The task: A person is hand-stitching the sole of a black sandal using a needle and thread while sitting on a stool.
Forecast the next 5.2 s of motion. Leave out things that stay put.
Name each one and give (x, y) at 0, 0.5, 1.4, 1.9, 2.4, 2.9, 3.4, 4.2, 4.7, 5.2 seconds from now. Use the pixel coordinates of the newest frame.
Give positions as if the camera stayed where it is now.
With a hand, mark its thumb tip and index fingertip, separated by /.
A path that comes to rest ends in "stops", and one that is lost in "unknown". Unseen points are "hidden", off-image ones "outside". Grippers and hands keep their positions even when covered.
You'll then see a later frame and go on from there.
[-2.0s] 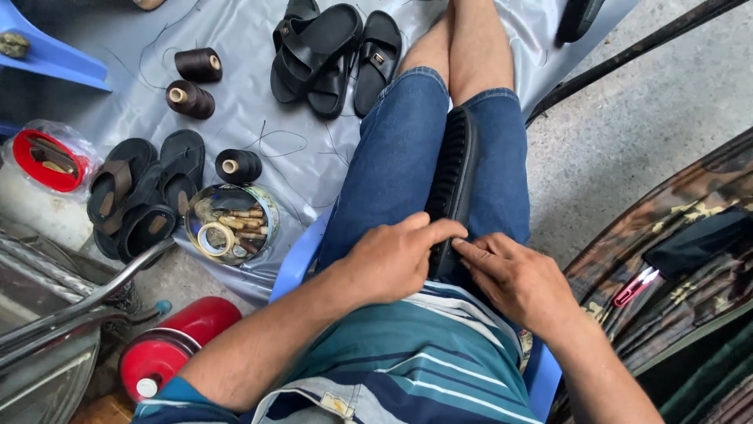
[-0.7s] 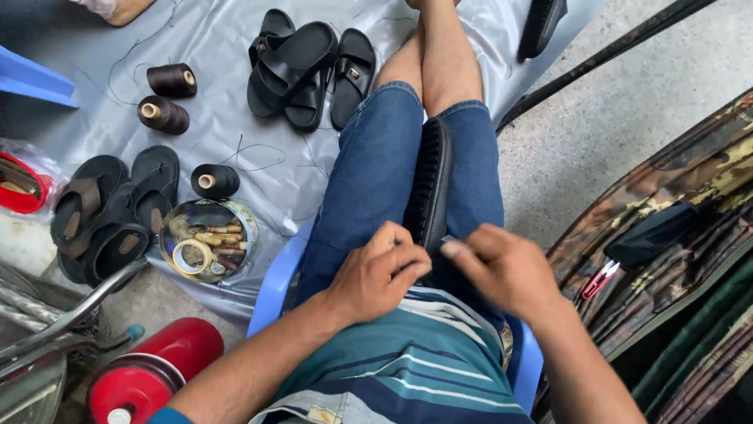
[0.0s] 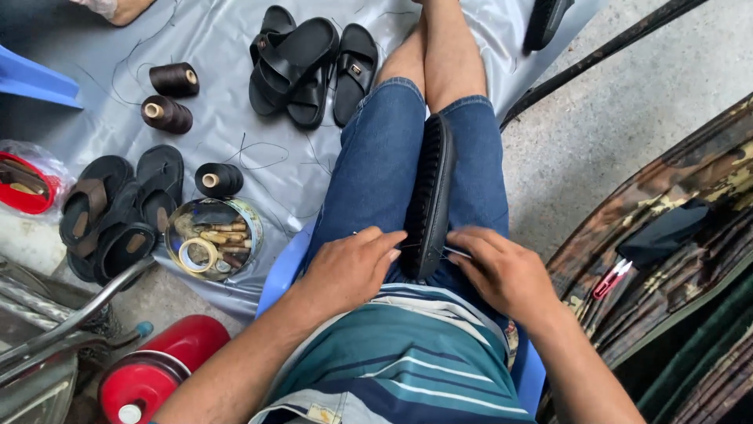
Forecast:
stitching awl needle: (459, 252) (452, 246) (433, 241) (433, 242) (433, 242) (434, 243) (435, 243) (476, 235) (463, 246) (464, 239)
black stitching thread: (413, 245) hidden hidden hidden hidden hidden hidden (464, 238) hidden hidden
left hand: (392, 251)/(404, 234) (419, 283)/(415, 227) (415, 267)/(416, 240) (416, 262)/(413, 243) (417, 260)/(419, 243) (422, 261)/(425, 244) (399, 256)/(409, 252) (454, 268)/(458, 223) (429, 265)/(433, 258) (418, 265)/(428, 263)
right hand: (453, 259)/(449, 241) (434, 241)/(429, 235) (461, 251)/(430, 241) (460, 255)/(427, 242) (459, 265)/(429, 239) (442, 248)/(429, 237) (445, 250)/(436, 238) (509, 259)/(473, 227) (458, 249)/(465, 250) (717, 183)/(732, 228)

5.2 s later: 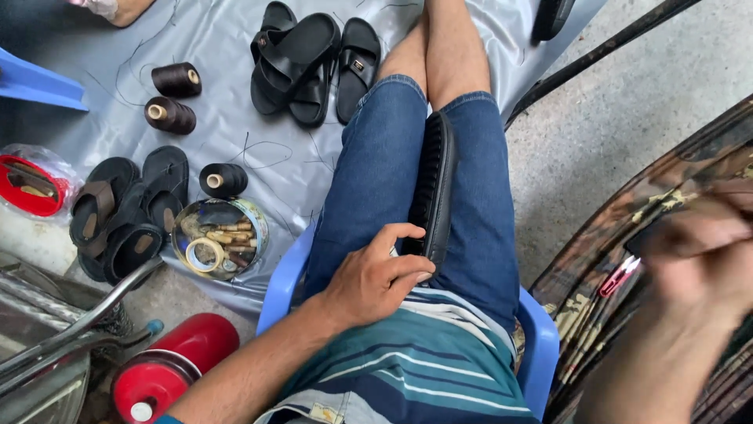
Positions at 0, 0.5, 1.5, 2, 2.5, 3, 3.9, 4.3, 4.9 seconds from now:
stitching awl needle: (468, 243) (469, 236) (449, 242) (446, 238) (444, 238) (450, 245) (448, 239) (449, 237) (442, 235)
left hand: (420, 270)/(431, 268) (397, 282)/(406, 291) (369, 212)/(369, 201) (429, 261)/(424, 241) (431, 258)/(432, 240) (436, 272)/(438, 242) (400, 245)/(409, 244) (423, 252)/(431, 226) (415, 245)/(405, 232)
right hand: (736, 184)/(751, 232) (446, 235)/(443, 228) (471, 249)/(446, 238) (472, 248)/(442, 237) (447, 245)/(443, 236) (471, 255)/(448, 239) (452, 249)/(445, 235) stops

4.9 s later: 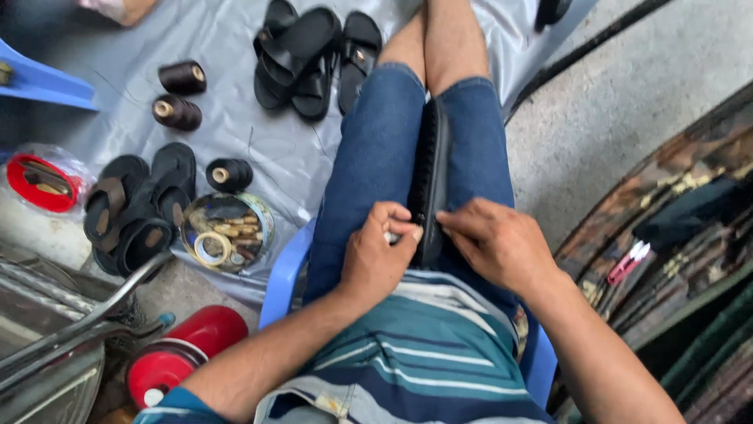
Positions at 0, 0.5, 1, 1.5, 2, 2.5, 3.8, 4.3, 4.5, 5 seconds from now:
black sandal with ridged sole: (429, 185) (434, 185) (436, 180) (436, 180) (434, 181) (433, 183) (426, 218) (414, 204) stops
stitching awl needle: (441, 221) (443, 224) (495, 207) (485, 236) (479, 222) (474, 209) (459, 285) (428, 257) stops
black stitching thread: hidden hidden (474, 215) hidden hidden hidden hidden (382, 255) hidden hidden
left hand: (414, 232)/(405, 219) (416, 239)/(421, 205) (448, 238)/(455, 193) (432, 223)/(434, 217) (424, 250)/(430, 245) (404, 246)/(416, 254) (409, 311)/(409, 242) (350, 249)/(352, 228) (409, 283)/(403, 257) (411, 277)/(401, 257)
right hand: (452, 232)/(439, 221) (452, 233)/(442, 223) (525, 233)/(493, 200) (450, 235)/(454, 244) (696, 137)/(686, 170) (456, 207)/(454, 205) (432, 282)/(432, 277) (459, 279)/(428, 247) (457, 276)/(422, 249) (459, 278)/(422, 250)

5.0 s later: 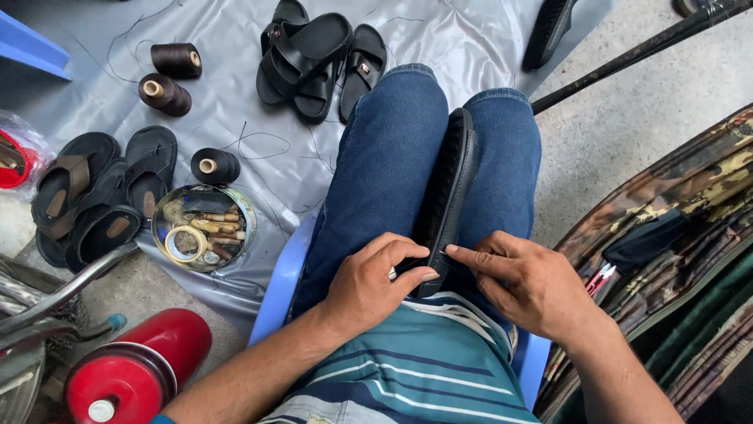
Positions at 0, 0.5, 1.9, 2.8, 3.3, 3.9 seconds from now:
stitching awl needle: (448, 253) (450, 252) (459, 251) (489, 250) (485, 250) (481, 250)
left hand: (432, 273)/(424, 252) (433, 272)/(426, 253) (419, 238)/(423, 227) (458, 250)/(461, 244) (433, 279)/(444, 279) (432, 308)/(439, 326)
right hand: (480, 275)/(447, 247) (479, 276)/(448, 247) (468, 274)/(458, 245) (473, 262)/(465, 246) (576, 234)/(558, 246) (468, 242)/(463, 238)

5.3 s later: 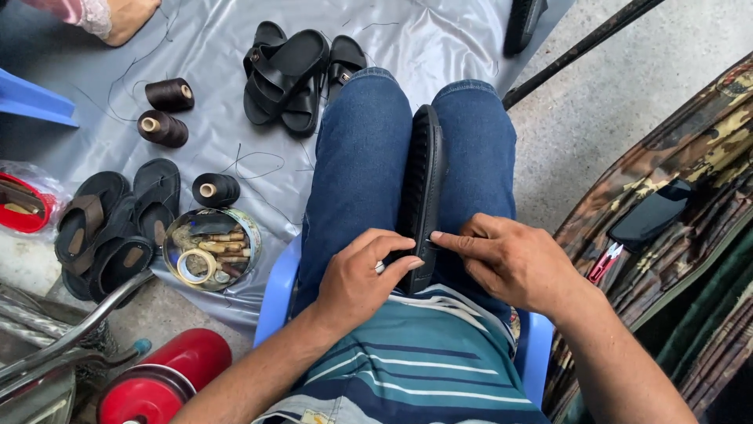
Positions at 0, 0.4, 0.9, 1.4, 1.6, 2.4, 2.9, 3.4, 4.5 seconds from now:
stitching awl needle: (435, 240) (434, 239) (431, 238) (435, 239) (440, 239) (487, 243) (482, 239) (477, 234) (440, 231)
black stitching thread: hidden hidden hidden hidden hidden (446, 237) (481, 223) (445, 242) hidden
left hand: (415, 260)/(415, 241) (416, 259)/(419, 242) (417, 262)/(421, 247) (408, 239)/(420, 225) (409, 251)/(444, 218) (438, 237)/(440, 229) (418, 266)/(424, 265) (398, 283)/(413, 296) (405, 253)/(412, 245)
right hand: (466, 254)/(433, 238) (456, 266)/(432, 242) (445, 249)/(437, 238) (452, 254)/(439, 238) (454, 254)/(436, 238) (454, 240)/(449, 231) (611, 188)/(619, 203) (458, 230)/(451, 227) (467, 245)/(441, 229)

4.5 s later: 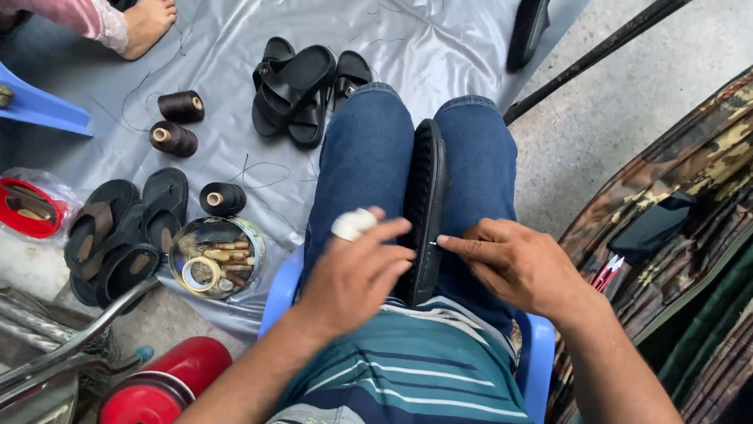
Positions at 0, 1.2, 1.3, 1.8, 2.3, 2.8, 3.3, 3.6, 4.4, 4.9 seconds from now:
stitching awl needle: (440, 244) (436, 242) (438, 243) (437, 245) (443, 245) (442, 249) (475, 239) (479, 239) (473, 243) (470, 245)
black stitching thread: hidden hidden hidden hidden hidden hidden (462, 245) (461, 246) (460, 249) (413, 270)
left hand: (405, 265)/(412, 257) (430, 266)/(432, 247) (430, 267)/(433, 248) (425, 273)/(435, 261) (392, 254)/(440, 220) (419, 259)/(440, 207) (444, 265)/(449, 221) (440, 246)/(446, 239) (404, 267)/(428, 233) (425, 296)/(438, 286)
right hand: (467, 258)/(441, 242) (452, 255)/(441, 243) (454, 256)/(444, 244) (455, 258)/(440, 245) (470, 265)/(446, 243) (459, 262)/(438, 244) (513, 268)/(479, 232) (470, 259)/(457, 221) (546, 214)/(550, 187) (452, 240)/(449, 240)

